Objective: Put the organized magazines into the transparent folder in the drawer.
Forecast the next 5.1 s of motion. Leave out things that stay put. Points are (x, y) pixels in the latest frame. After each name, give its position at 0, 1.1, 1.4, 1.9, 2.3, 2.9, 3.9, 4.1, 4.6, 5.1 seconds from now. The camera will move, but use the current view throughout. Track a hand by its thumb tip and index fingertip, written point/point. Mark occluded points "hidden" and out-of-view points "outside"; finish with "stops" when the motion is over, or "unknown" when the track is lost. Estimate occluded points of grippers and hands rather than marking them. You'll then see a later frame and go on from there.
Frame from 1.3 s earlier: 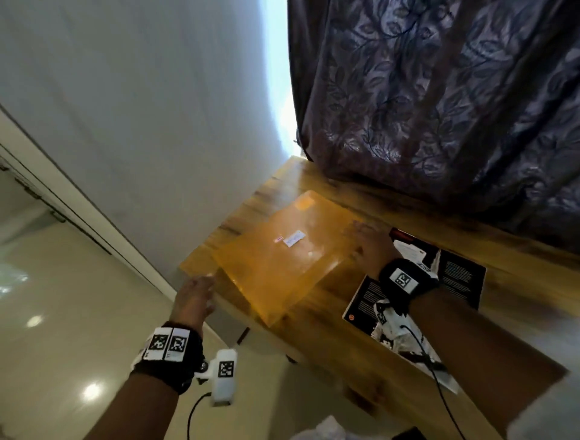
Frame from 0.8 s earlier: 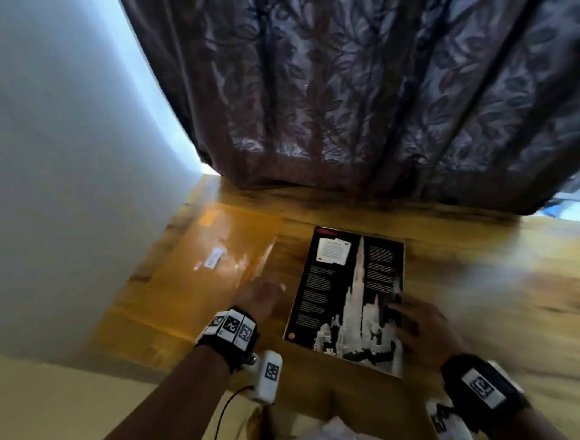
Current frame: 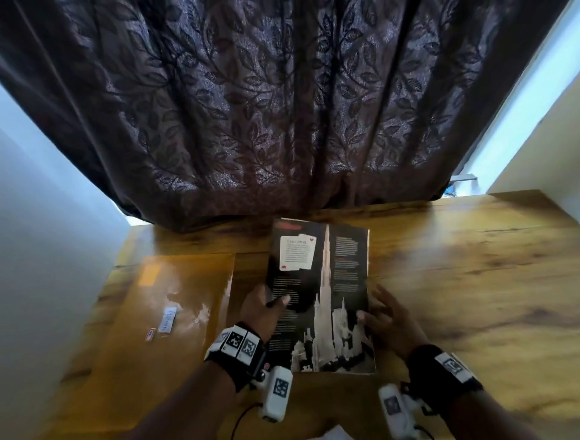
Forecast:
black magazine stack with white tower picture: (321, 295) (317, 285) (321, 303) (340, 311) (327, 283) (299, 329) (259, 313) (263, 313) (264, 313) (265, 328)
transparent orange folder: (163, 331) (163, 331) (163, 331) (165, 332) (195, 325) (211, 315) (261, 310) (266, 311) (268, 315) (265, 332)
left hand: (290, 294)/(278, 293) (273, 302)/(272, 290) (235, 304)/(231, 299) (211, 353)/(201, 309) (232, 331)/(222, 304) (246, 305)/(232, 283) (290, 308)/(282, 267) (297, 307)/(288, 268) (280, 342)/(277, 322) outside
right hand: (358, 318)/(362, 291) (340, 308)/(338, 306) (344, 314)/(343, 314) (359, 325)/(357, 322) (344, 298)/(343, 305) (320, 336)/(320, 344) (312, 317)/(313, 317) (320, 294)/(329, 291) (302, 319)/(307, 307) (293, 329)/(295, 315)

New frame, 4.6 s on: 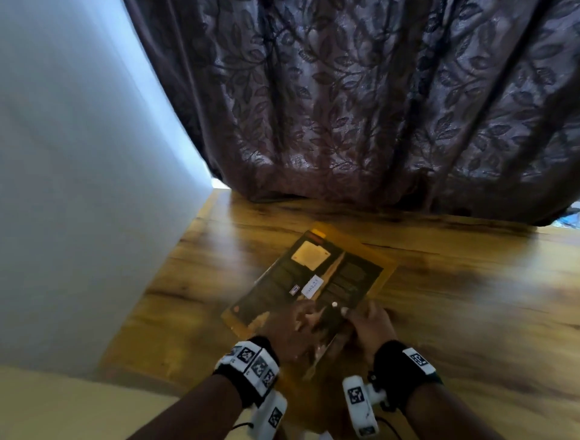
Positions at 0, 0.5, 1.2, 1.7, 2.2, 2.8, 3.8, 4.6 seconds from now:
black magazine stack with white tower picture: (306, 292) (301, 308) (316, 375) (289, 429) (230, 436) outside outside outside
transparent orange folder: (309, 294) (299, 311) (306, 387) outside outside outside outside outside
left hand: (314, 322)/(316, 303) (167, 381)/(170, 384) (167, 399)/(212, 388) outside outside outside (68, 429)/(142, 430) outside
right hand: (341, 309)/(349, 300) (329, 315)/(335, 303) (355, 397)/(361, 372) outside/(332, 427) outside/(255, 432) (305, 422)/(274, 415) outside outside

